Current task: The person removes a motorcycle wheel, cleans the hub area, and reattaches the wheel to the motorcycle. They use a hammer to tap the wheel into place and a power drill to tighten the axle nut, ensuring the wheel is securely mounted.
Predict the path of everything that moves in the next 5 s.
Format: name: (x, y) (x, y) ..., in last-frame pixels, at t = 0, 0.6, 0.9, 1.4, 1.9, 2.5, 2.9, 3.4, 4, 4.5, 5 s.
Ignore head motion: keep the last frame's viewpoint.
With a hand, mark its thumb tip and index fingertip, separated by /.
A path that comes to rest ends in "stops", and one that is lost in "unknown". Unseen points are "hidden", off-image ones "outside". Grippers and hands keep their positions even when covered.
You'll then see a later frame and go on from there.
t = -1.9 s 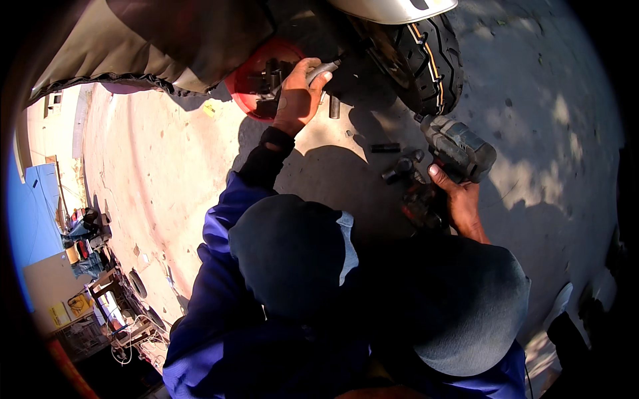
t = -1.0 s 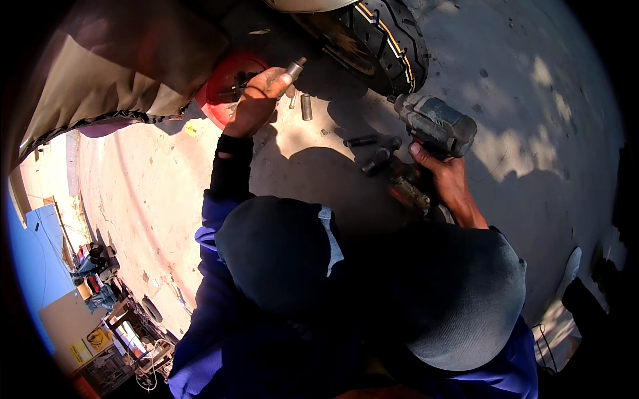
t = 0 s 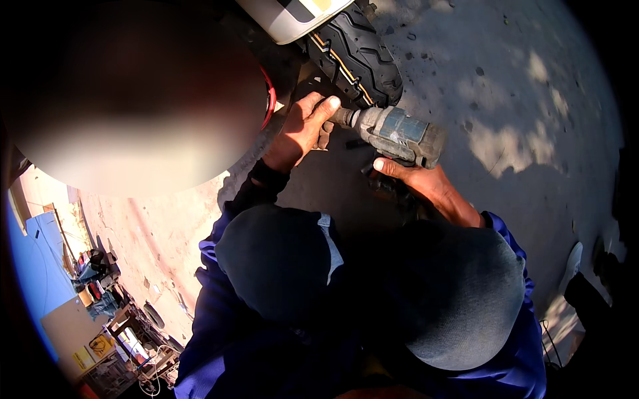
cordless impact wrench: (401, 138) (392, 147) (297, 155) (246, 152) (254, 149) (252, 141) (254, 147) (264, 162) (258, 149) (264, 148) (259, 142)
long silver socket: (337, 115) (331, 105) (308, 95) (260, 98) (277, 86) (279, 87) (278, 89) (281, 93) (283, 91) (285, 85) (285, 79)
dark socket wrench: (356, 144) (356, 144) (356, 144) (356, 144) (356, 144) (356, 144) (356, 144) (356, 144) (356, 144) (356, 144) (344, 132)
motorcycle front wheel with black tire: (349, 58) (349, 58) (349, 58) (335, 64) (345, 55) (342, 58) (341, 50) (342, 53) (340, 54) (343, 55) (355, 48)
left hand: (335, 99)/(334, 112) (349, 173)/(348, 138) (334, 166)/(330, 136) (250, 148)/(263, 145) (244, 138)/(265, 133) (265, 140)/(263, 132) (259, 138)/(273, 132) (252, 142)/(272, 145) (271, 148)/(279, 149) (267, 136)/(279, 140) (261, 137)/(274, 136)
right hand: (376, 162)/(378, 136) (367, 182)/(370, 138) (350, 173)/(326, 130) (363, 122)/(343, 90) (385, 105)/(378, 68) (387, 105)/(379, 67) (395, 95)/(393, 55) (400, 92)/(397, 51) (400, 92)/(400, 52) (400, 99)/(396, 63) (350, 153)/(343, 141)

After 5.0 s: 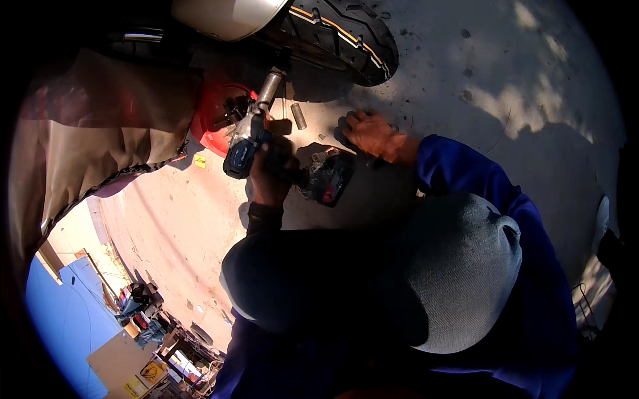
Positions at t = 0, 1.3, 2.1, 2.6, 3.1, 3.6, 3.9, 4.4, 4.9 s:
long silver socket: (271, 87) (253, 123) (251, 128) (251, 130) (256, 111) (253, 122) (251, 124) (253, 118) (263, 101)
dark socket wrench: (347, 124) outside outside outside outside outside outside outside hidden
left hand: (262, 149)/(275, 145) (255, 160)/(269, 165) (253, 158)/(265, 166) (255, 156)/(265, 168) (255, 156)/(266, 165) (254, 157)/(264, 167) (253, 158)/(264, 167) (258, 154)/(266, 164) (256, 153)/(273, 147)
right hand: (359, 143)/(348, 133) outside outside outside outside outside outside outside outside

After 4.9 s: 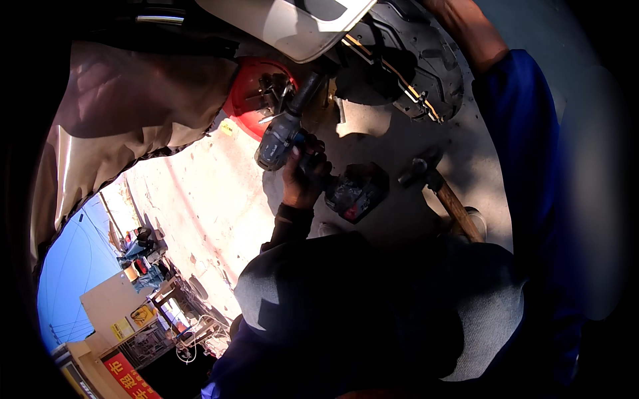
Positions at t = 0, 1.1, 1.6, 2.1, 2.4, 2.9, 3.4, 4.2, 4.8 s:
cordless impact wrench: (296, 152) (276, 189) (299, 202) stops
wooden-handled ball-peen hammer: (444, 194) (444, 194) (444, 194) (444, 194) (436, 173) (439, 176) (491, 1) (478, 6) (514, 89)
motorcycle front wheel with black tire: (394, 62) (394, 53) (356, 68) (359, 67) (353, 53) stops
left hand: (290, 149)/(309, 143) (271, 185)/(269, 183) (291, 132)/(290, 118) (310, 165)/(289, 124) (313, 123)/(300, 118) (309, 109)/(314, 122) (290, 122)/(290, 84) (243, 132)/(264, 99) (251, 118)/(265, 86)
right hand: outside (449, 71)/(445, 64) (398, 135)/(425, 88) (384, 139)/(406, 91) (430, 175)/(453, 139) (443, 201)/(447, 181) (493, 12)/outside (494, 23)/(487, 19) (400, 39)/(397, 32)

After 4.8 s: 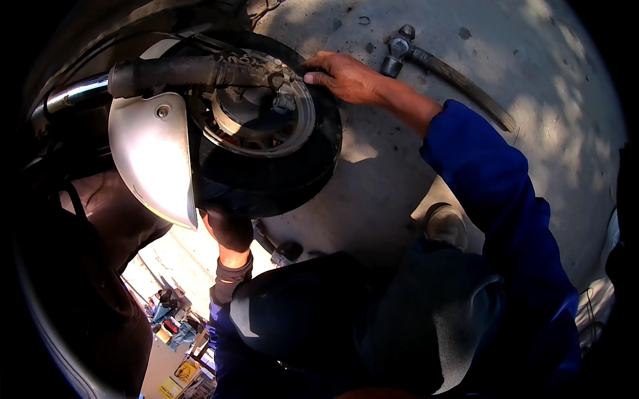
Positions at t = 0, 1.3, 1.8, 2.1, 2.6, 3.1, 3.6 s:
wooden-handled ball-peen hammer: (445, 73) (445, 73) (445, 73) (445, 73) (438, 65) (430, 88) (386, 70)
left hand: (199, 208)/(205, 170) (200, 213)/(204, 174) (251, 198)/(228, 182) (262, 203)/(240, 185) (286, 214)/(258, 168) (167, 246)/(150, 202) (164, 220)/(160, 180)
right hand: (305, 76)/(304, 65) (294, 82)/(295, 70) (293, 75)/(292, 68) (296, 73)/(295, 64) (443, 87)/(446, 56) (412, 73)/(415, 80) (359, 59)/(362, 49)

